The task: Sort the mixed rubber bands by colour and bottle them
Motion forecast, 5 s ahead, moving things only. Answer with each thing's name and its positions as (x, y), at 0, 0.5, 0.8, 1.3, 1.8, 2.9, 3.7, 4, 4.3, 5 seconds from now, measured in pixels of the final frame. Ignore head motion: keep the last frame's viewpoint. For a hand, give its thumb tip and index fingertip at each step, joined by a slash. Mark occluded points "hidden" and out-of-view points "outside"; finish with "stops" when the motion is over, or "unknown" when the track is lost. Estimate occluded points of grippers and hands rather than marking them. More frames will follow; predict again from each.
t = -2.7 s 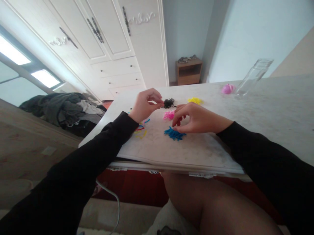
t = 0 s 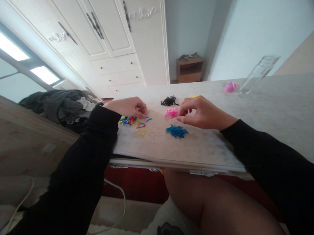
small bunch of mixed rubber bands: hidden hidden (148, 128) (151, 126) (167, 120) (175, 112) (176, 105) (176, 106) (171, 101) (174, 100)
left hand: (146, 120)/(142, 119) (147, 124)/(146, 122) (147, 130)/(149, 129) (152, 127)/(151, 125) (168, 122)/(166, 117) (176, 115)/(173, 112) (177, 110)/(174, 102) (179, 110)/(175, 103) (174, 101)/(167, 98) (174, 102)/(169, 98)
right hand: (178, 119)/(183, 121) (178, 119)/(183, 122) (178, 119)/(183, 122) (177, 119)/(184, 122) (174, 118)/(178, 119) (179, 109)/(181, 112) (174, 124)/(176, 123) (177, 111)/(179, 113) (187, 102)/(189, 105) (195, 96)/(196, 99)

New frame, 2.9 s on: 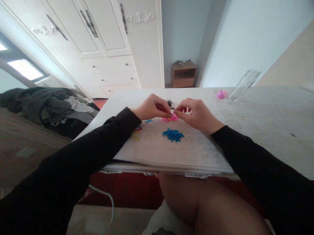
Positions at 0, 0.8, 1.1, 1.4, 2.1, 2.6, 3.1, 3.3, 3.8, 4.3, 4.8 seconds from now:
small bunch of mixed rubber bands: (171, 116) (173, 109) (173, 110) (168, 105) (171, 105) hidden hidden hidden hidden hidden hidden
left hand: (173, 119)/(170, 116) (174, 114)/(170, 107) (175, 114)/(171, 107) (171, 106)/(165, 102) (171, 107)/(166, 102) (152, 110)/(148, 111) (148, 119)/(146, 118) (149, 122)/(147, 121) (139, 119)/(141, 119) (137, 120)/(136, 119) (145, 119)/(144, 120)
right hand: (175, 113)/(177, 116) (171, 128)/(172, 127) (173, 115)/(175, 117) (183, 107)/(185, 109) (191, 101)/(191, 104) (198, 102)/(198, 103) (200, 102)/(202, 105) (201, 101)/(202, 104) (201, 102)/(202, 105) stops

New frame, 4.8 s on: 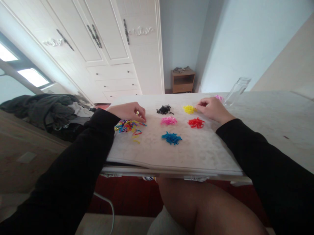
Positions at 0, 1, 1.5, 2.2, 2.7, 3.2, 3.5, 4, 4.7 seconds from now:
blue rubber band: (144, 125) (145, 125) (151, 121) (159, 115) (165, 116) (165, 116) hidden hidden hidden
left hand: (145, 123)/(144, 124) (143, 125)/(144, 124) (142, 126)/(142, 126) (160, 121)/(158, 116) (167, 122)/(164, 115) (168, 120)/(164, 114) (166, 118)/(162, 113) (168, 121)/(164, 115) (170, 123)/(166, 118)
right hand: (196, 107)/(198, 110) (195, 108)/(198, 111) (194, 108)/(197, 111) (195, 104)/(197, 108) (169, 118)/(171, 119) (177, 111)/(179, 114) (193, 103)/(195, 105) (182, 108)/(184, 110) (174, 114)/(176, 117)

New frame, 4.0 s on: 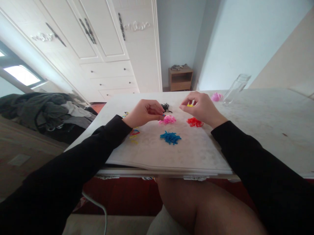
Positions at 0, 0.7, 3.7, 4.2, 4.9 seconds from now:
left hand: (167, 120)/(162, 113) (168, 122)/(165, 117) (131, 108)/(133, 105) (137, 111)/(137, 107) (136, 135)/(143, 130)
right hand: (181, 106)/(183, 108) (173, 112)/(175, 115) (200, 107)/(203, 109) stops

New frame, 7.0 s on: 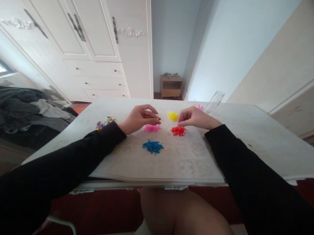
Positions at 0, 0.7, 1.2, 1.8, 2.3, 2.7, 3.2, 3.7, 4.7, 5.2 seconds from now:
yellow rubber band: hidden (162, 123) (166, 120) (177, 115) hidden hidden hidden hidden hidden hidden
blue rubber band: hidden hidden hidden hidden hidden hidden (157, 120) (159, 127) hidden hidden
left hand: (162, 121)/(156, 115) (164, 124)/(160, 117) (164, 124)/(161, 116) (155, 113)/(148, 108) (146, 108)/(142, 105) (148, 109)/(144, 104) (160, 119)/(155, 106) (158, 116)/(155, 106) (146, 99)/(142, 96) (118, 122)/(116, 121)
right hand: (177, 127)/(181, 125) (161, 123)/(161, 123) (168, 119)/(169, 120) (179, 114)/(179, 115) (178, 114)/(178, 114) (178, 113)/(178, 114) (159, 121)/(157, 121) (159, 126)/(160, 127) (170, 116)/(172, 117) (175, 115)/(177, 117)

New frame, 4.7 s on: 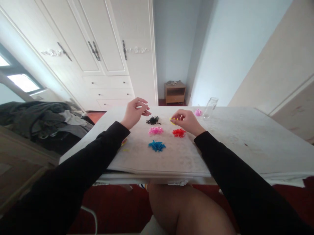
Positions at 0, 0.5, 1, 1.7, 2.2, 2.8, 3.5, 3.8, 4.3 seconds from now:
pink rubber band: hidden hidden hidden hidden (166, 119) (165, 122) (164, 122) (155, 126) (161, 128)
left hand: (150, 106)/(147, 104) (128, 126)/(126, 125) (122, 127)/(120, 126) (142, 121)/(140, 120) (169, 123)/(164, 118) (168, 126)/(164, 123) (165, 126)/(164, 121) (157, 128)/(156, 124) (162, 131)/(163, 125)
right hand: (170, 120)/(173, 121) (175, 119)/(177, 120) (176, 119)/(177, 121) (176, 119)/(178, 122) (170, 121)/(169, 120) (168, 123)/(167, 125) (166, 122)/(167, 123) (168, 121)/(170, 124) (166, 125)/(167, 126)

